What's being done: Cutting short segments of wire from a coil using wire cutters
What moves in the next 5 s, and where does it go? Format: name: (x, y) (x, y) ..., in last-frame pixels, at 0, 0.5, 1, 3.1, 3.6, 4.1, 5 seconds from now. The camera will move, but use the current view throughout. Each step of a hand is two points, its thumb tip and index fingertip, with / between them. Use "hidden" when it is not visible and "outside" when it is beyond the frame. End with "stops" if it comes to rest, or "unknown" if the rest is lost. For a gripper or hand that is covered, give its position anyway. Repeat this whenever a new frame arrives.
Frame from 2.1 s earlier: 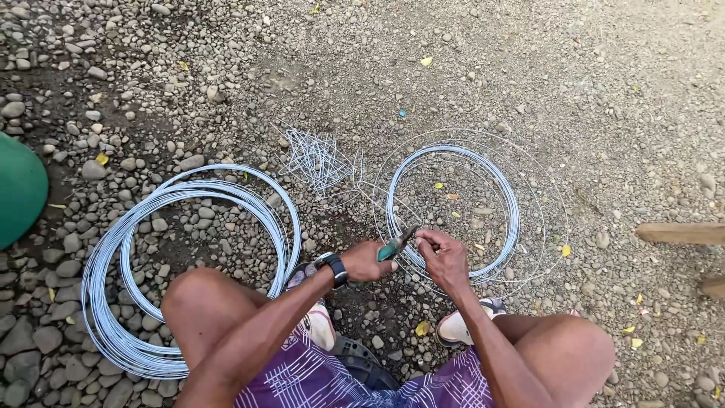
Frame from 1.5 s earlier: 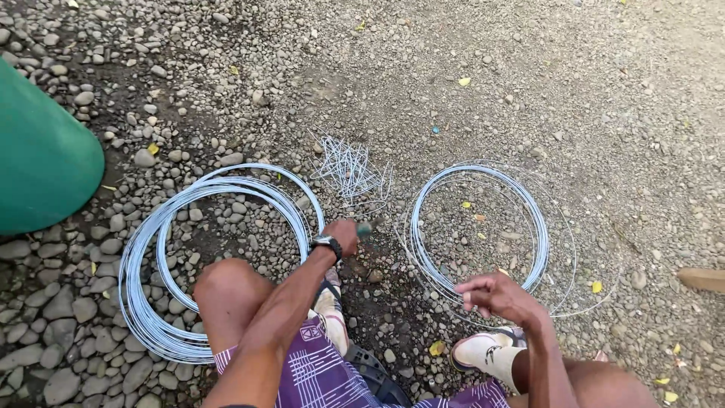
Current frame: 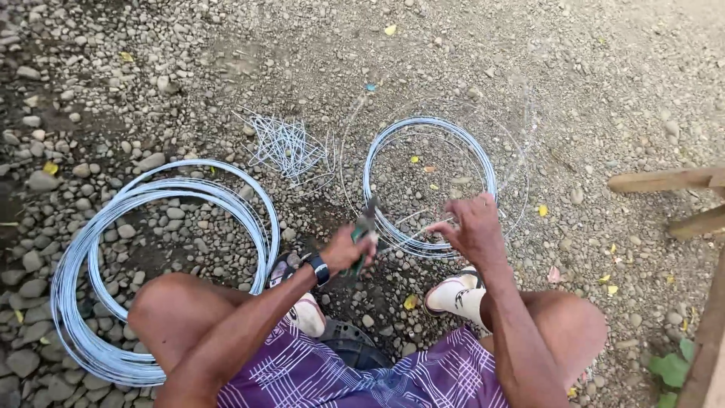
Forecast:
green-handled wire cutters: (364, 230) (378, 231) (380, 223) hidden hidden (348, 199) (323, 210)
loose wire strand of the smaller coil: (425, 230) (416, 204) (399, 206) hidden hidden (416, 217) (399, 244)
left hand: (376, 239)/(374, 254) (378, 248)/(370, 245) (379, 237)/(374, 235) unknown
right hand: (429, 226)/(446, 209) (422, 216)/(419, 205) (408, 218)/(399, 209) unknown

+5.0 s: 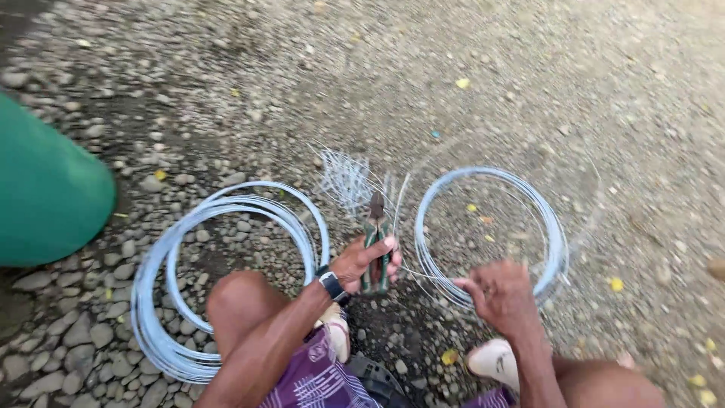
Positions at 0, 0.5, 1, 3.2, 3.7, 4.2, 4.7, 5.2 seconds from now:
green-handled wire cutters: (376, 236) (384, 241) (427, 272) hidden (424, 269) (423, 269) (394, 252) (364, 218)
loose wire strand of the smaller coil: (442, 279) (473, 267) (461, 258) hidden (443, 258) (443, 252) (450, 277) (472, 279)
short bent wire segment: hidden hidden hidden hidden hidden hidden (392, 217) (383, 204)
left hand: (391, 242)/(392, 253) (401, 242)/(401, 254) (423, 292)/(417, 290) (389, 254)/(380, 254) (423, 284)/(412, 280) (425, 294)/(411, 295) (388, 269)/(382, 271) (360, 240)/(360, 239)
right hand: (457, 282)/(475, 287) (490, 272)/(497, 269) (464, 265)/(461, 265) unknown

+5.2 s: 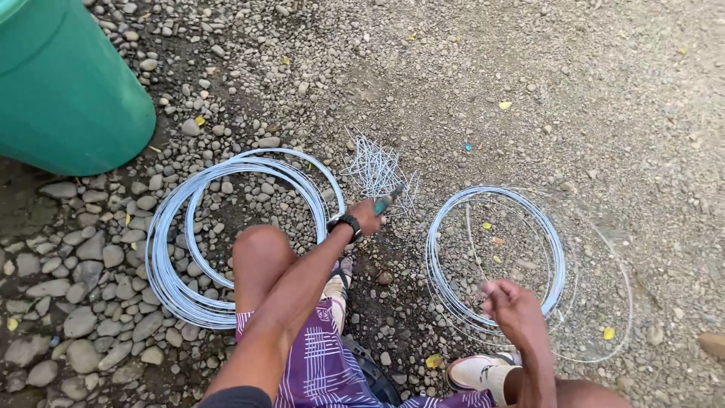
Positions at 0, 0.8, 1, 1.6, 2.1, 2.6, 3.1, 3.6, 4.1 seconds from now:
green-handled wire cutters: (386, 201) (409, 231) (395, 217) (406, 228) (431, 269) (434, 266) (408, 245) (407, 233) (415, 234)
loose wire strand of the smaller coil: (483, 278) (423, 274) (436, 283) (478, 283) (478, 257) (462, 256) (466, 285) (464, 290) (452, 305)
left hand: (377, 221)/(377, 220) (419, 234)/(422, 243) (409, 221)/(413, 232) (418, 239)/(414, 250) (420, 288)/(413, 284) (426, 284)/(415, 283) (400, 267)/(393, 259) (395, 244)/(388, 243) (397, 242)/(393, 242)
right hand: (488, 287)/(478, 293) (427, 279)/(426, 294) (453, 292)/(454, 305) (492, 291)/(504, 287) (483, 274)/(478, 263) (466, 271)/(462, 260) (470, 296)/(465, 299) (472, 299)/(469, 301) (457, 306)/(449, 312)

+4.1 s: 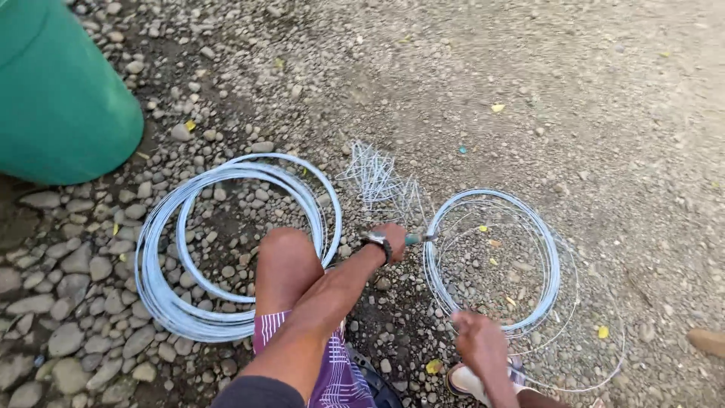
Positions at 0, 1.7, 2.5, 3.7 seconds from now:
green-handled wire cutters: (415, 239) (362, 192) (422, 229) (434, 238)
loose wire strand of the smaller coil: (455, 312) hidden (447, 281) (536, 280)
left hand: (397, 248)/(393, 248) (359, 210)/(343, 203) (436, 235)/(438, 240) (442, 261)/(437, 266)

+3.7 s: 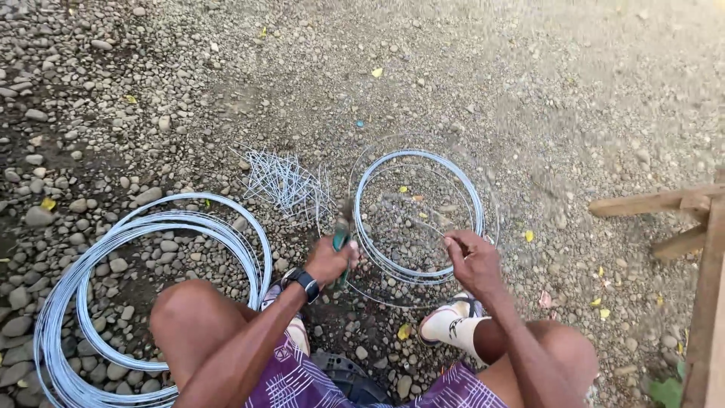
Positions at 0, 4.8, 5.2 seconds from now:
green-handled wire cutters: (342, 231) (290, 192) (294, 199)
left hand: (357, 250)/(355, 256) (306, 206)/(304, 216) unknown

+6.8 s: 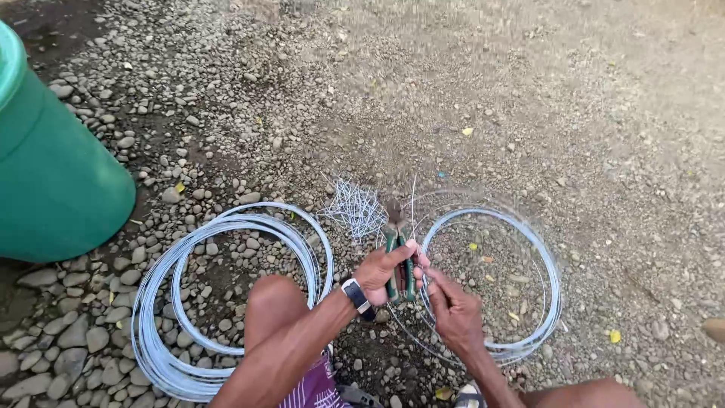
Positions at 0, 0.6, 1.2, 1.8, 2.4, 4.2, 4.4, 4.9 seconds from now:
green-handled wire cutters: (395, 243) (419, 296) (423, 279) (426, 282) (361, 267) (356, 256) (362, 264) (369, 259)
loose wire strand of the smaller coil: (420, 266) (469, 299) (479, 264) (451, 268) (421, 315) (388, 286) (399, 224) (416, 238)
left hand: (412, 246)/(420, 258) (430, 309)/(416, 322) (419, 302)/(414, 299) (420, 302)/(409, 297) (347, 278)/(347, 275) (370, 253)/(375, 260) (373, 264)/(379, 269) unknown
right hand: (430, 288)/(427, 271) (465, 303)/(507, 266) (478, 273)/(477, 268) (452, 280)/(449, 278) (426, 325)/(422, 331) unknown

